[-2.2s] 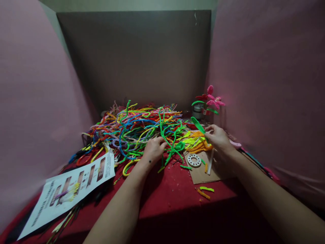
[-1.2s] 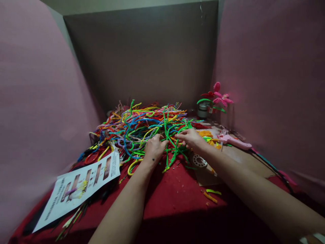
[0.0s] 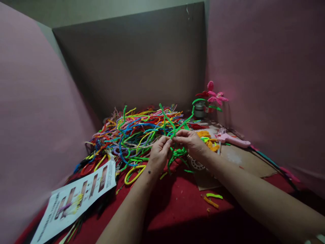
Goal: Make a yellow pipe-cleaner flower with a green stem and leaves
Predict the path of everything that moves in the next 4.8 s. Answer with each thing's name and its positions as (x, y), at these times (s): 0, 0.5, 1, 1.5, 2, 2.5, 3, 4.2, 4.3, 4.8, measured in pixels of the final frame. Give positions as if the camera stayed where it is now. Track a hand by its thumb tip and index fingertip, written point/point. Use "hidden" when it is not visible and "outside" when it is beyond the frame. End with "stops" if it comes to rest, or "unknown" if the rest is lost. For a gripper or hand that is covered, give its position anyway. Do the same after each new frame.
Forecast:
green pipe cleaner: (185, 123) (182, 126) (183, 120) (199, 132) (200, 132) (191, 122) (193, 122) (194, 117) (202, 115) (205, 112)
green pipe cleaner: (172, 134) (173, 133) (176, 137) (190, 140) (192, 140) (174, 127) (187, 138) (183, 119) (193, 116) (187, 138)
left hand: (173, 140)/(173, 145) (175, 142)/(174, 144) (174, 147)/(175, 152) (184, 154)/(184, 161) (185, 153)/(182, 159) (172, 147)/(173, 150) (173, 155)/(176, 153) (176, 151)/(177, 149) (176, 150)/(176, 152) (172, 140)/(175, 142)
right hand: (174, 138)/(176, 138) (174, 137)/(176, 138) (179, 128)/(181, 131) (196, 114)/(198, 116) (212, 106)/(214, 105) (183, 120)/(183, 127) (204, 111)/(208, 115) (183, 124)/(183, 128) (191, 120)/(192, 121) (195, 116)/(196, 117)

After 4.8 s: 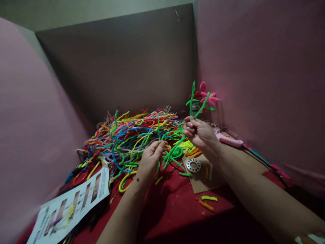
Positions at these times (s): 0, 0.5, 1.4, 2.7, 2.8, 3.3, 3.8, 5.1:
green pipe cleaner: (197, 115) (182, 137) (182, 137) (174, 148) (170, 148) (170, 145) (168, 148) (167, 148)
green pipe cleaner: (180, 141) (179, 144) (178, 144) (173, 151) (169, 152) (167, 145) (166, 144) hidden
left hand: (165, 144)/(169, 145) (175, 150)/(178, 158) (173, 154)/(170, 160) (178, 156)/(175, 164) (175, 153)/(174, 160) (170, 151)/(173, 152) (167, 149)/(166, 149) (165, 149)/(163, 149)
right hand: (188, 119)/(188, 120) (180, 126)/(179, 127) (184, 126)/(184, 125) (180, 125)/(177, 127) (173, 133)/(171, 136) (169, 141)/(172, 145) (169, 145)/(172, 143) (170, 146)/(172, 143)

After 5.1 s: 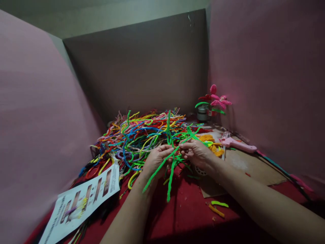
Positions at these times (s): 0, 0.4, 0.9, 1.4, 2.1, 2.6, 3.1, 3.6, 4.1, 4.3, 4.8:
green pipe cleaner: (177, 148) (177, 150) (176, 151) (176, 149) (176, 146) (175, 149) (173, 147) (171, 151) (171, 148) (176, 149) (191, 155)
left hand: (175, 149)/(173, 150) (180, 153)/(178, 152) (179, 155)/(179, 152) (177, 149)/(172, 144) (177, 149)/(178, 150) (175, 149)/(173, 148) (173, 150)/(170, 147) (179, 158)/(177, 157) (180, 165)/(183, 162) (182, 165)/(181, 164) (196, 164)/(193, 155)
right hand: (180, 147)/(181, 144) (179, 149)/(180, 148) (175, 150)/(177, 149) (175, 147)/(179, 148) (177, 148)/(178, 149) (177, 150)/(176, 152) (175, 148)/(176, 149) (175, 150)/(171, 153) (171, 151)/(167, 154) (173, 146)/(170, 150) (196, 127)/(193, 136)

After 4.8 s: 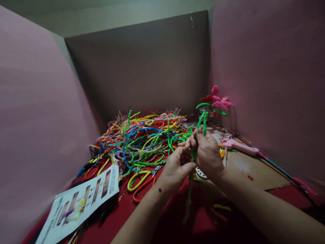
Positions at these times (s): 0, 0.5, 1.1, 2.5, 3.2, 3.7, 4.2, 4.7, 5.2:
green pipe cleaner: (193, 156) (197, 155) (196, 161) (187, 153) (186, 160) (194, 187) (147, 144) (166, 155) (172, 145)
left hand: (198, 166)/(196, 156) (183, 162)/(183, 142) (202, 170)/(191, 145) (163, 156)/(171, 159) (150, 158)/(150, 156) (147, 148)/(143, 151) (111, 107)/(113, 110) (146, 117)/(148, 121) (173, 138)/(171, 140)
right hand: (199, 128)/(195, 137) (206, 119)/(206, 130) (209, 123)/(214, 128) (211, 123)/(215, 131) (241, 122)/(233, 150) unknown

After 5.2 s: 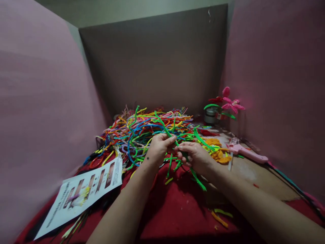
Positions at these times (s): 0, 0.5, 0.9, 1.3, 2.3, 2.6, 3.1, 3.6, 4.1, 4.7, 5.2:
green pipe cleaner: (177, 144) (180, 144) (179, 146) (181, 148) (180, 148) (180, 150) (183, 146) (184, 145) (184, 151) (186, 149) (186, 143)
left hand: (179, 138)/(177, 139) (178, 141)/(178, 141) (173, 135)/(173, 146) (180, 149)/(181, 149) (183, 145)/(180, 149) (184, 143)/(181, 144) (183, 143)/(181, 145) (181, 146)/(183, 141) (181, 150)/(188, 151) (185, 151)/(188, 151) (191, 146)/(187, 152)
right hand: (179, 148)/(177, 150) (184, 147)/(181, 150) (182, 149)/(183, 150) (183, 148)/(181, 152) (182, 151)/(184, 154) (182, 150)/(184, 153) (184, 149)/(184, 151) (186, 146)/(187, 148) (186, 150)/(187, 150) (188, 148)/(189, 149) (189, 150)/(185, 153)

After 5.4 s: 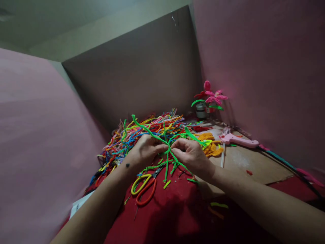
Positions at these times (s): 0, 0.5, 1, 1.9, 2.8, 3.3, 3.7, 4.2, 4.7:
green pipe cleaner: (169, 148) (170, 149) (169, 151) (167, 151) (170, 169) (175, 173) (181, 174) (172, 166) (180, 178)
left hand: (168, 148)/(164, 158) (166, 153)/(171, 155) (170, 152)/(165, 158) (165, 153)/(163, 162) (164, 154)/(161, 162) (163, 151)/(160, 155) (164, 151)/(163, 155) (159, 144)/(158, 147) (172, 151)/(172, 156)
right hand: (174, 150)/(172, 153) (172, 154)/(174, 154) (173, 155)/(173, 160) (170, 155)/(167, 149) (167, 153)/(168, 160) (164, 157)/(166, 167) (162, 159)/(165, 164) (174, 182)/(174, 191) (171, 154)/(174, 162)

